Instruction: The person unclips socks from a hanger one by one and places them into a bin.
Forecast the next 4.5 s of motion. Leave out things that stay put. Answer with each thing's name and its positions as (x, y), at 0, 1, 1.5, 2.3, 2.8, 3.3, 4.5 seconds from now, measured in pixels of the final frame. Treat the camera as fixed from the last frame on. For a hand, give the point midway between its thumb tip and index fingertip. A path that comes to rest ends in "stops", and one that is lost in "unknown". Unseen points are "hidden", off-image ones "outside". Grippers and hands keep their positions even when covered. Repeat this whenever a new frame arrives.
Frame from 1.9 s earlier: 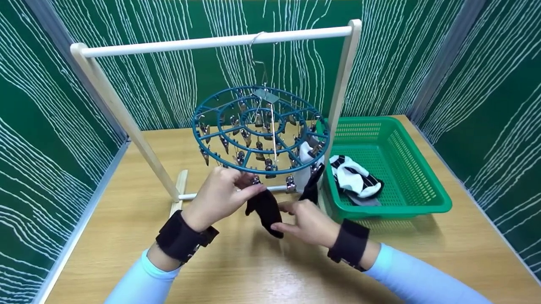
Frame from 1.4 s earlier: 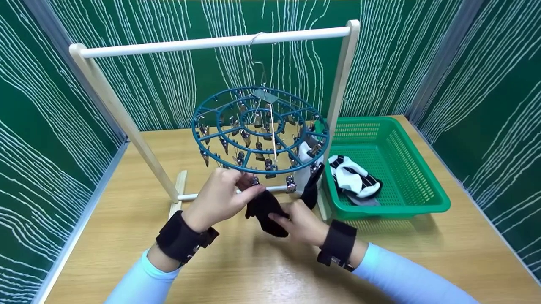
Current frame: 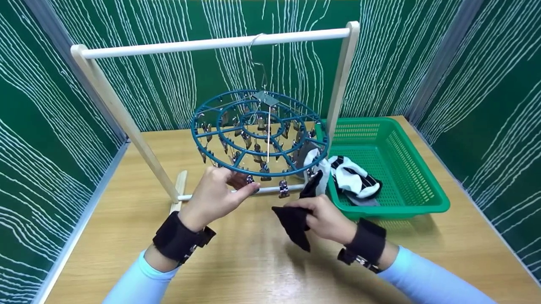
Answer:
black sock: (293, 225) (352, 180) (370, 154) (363, 154) (348, 168) (343, 170) (350, 173)
right hand: (306, 210) (362, 164) (383, 140) (377, 142) (366, 156) (360, 169) (357, 140)

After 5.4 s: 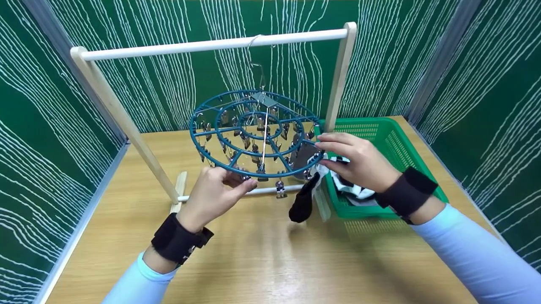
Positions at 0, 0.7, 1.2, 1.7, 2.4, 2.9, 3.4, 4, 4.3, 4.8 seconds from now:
left hand: (266, 181) (256, 178) (239, 177) (270, 167) (271, 163) (257, 161) (250, 163) (259, 172) (269, 180) (275, 180)
right hand: (329, 153) (324, 155) (324, 150) (318, 153) (305, 161) (303, 157) (308, 157) stops

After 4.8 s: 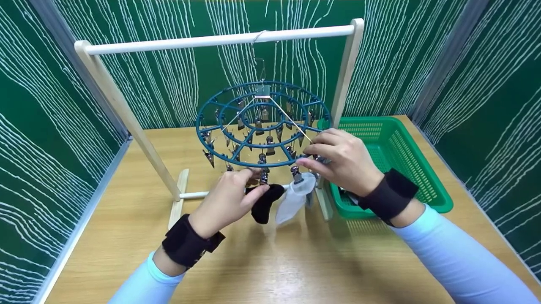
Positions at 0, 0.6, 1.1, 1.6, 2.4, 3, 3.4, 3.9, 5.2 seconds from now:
black sock: (265, 203) (265, 203) (265, 203) (265, 203) (265, 201) (264, 205) (263, 206) (266, 211) (338, 203)
right hand: (312, 158) (314, 156) (314, 177) (295, 213) (276, 210) (276, 215) (279, 218) (284, 223) (351, 185)

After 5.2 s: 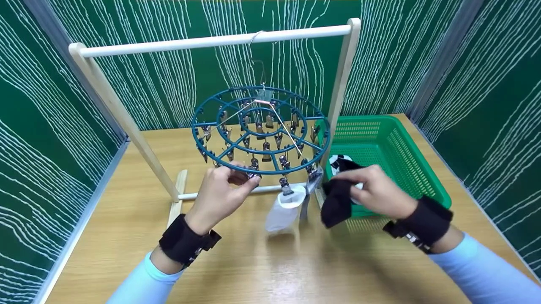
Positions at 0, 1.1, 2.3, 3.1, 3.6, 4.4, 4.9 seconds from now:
black sock: (336, 203) (362, 158) (357, 176) (360, 171) stops
left hand: (268, 176) (268, 175) (266, 175) (259, 175) (251, 173) (245, 175) (230, 169)
right hand: (349, 184) (391, 144) (380, 174) (377, 158) (358, 147) (318, 162) (316, 159)

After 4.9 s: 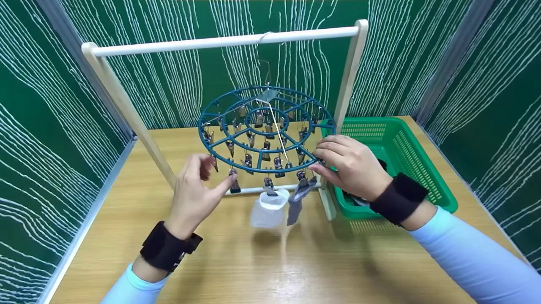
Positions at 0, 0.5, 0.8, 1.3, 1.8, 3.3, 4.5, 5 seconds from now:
left hand: (236, 168) (264, 187) (274, 183) (281, 185) (284, 184) (280, 182) stops
right hand: (321, 160) (319, 160) (319, 160) (319, 161) (320, 161) (285, 214) (267, 203) (277, 209)

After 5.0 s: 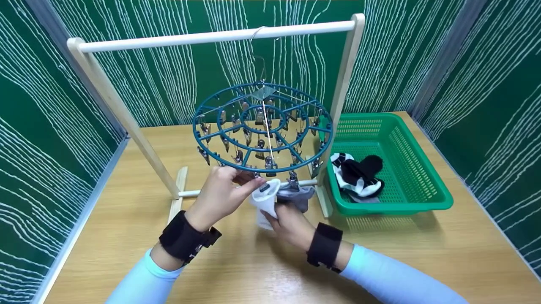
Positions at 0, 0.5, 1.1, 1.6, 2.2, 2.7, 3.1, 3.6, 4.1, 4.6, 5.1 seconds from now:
white sock: (265, 203) (267, 204) (269, 211) (286, 235) (316, 214) (348, 173) (359, 153) (356, 155) (356, 164) (354, 165) (361, 167)
right hand: (274, 207) (276, 206) (291, 217) (301, 217) (332, 199) (366, 160) (382, 140) (382, 144) (381, 161) (381, 167) (365, 143)

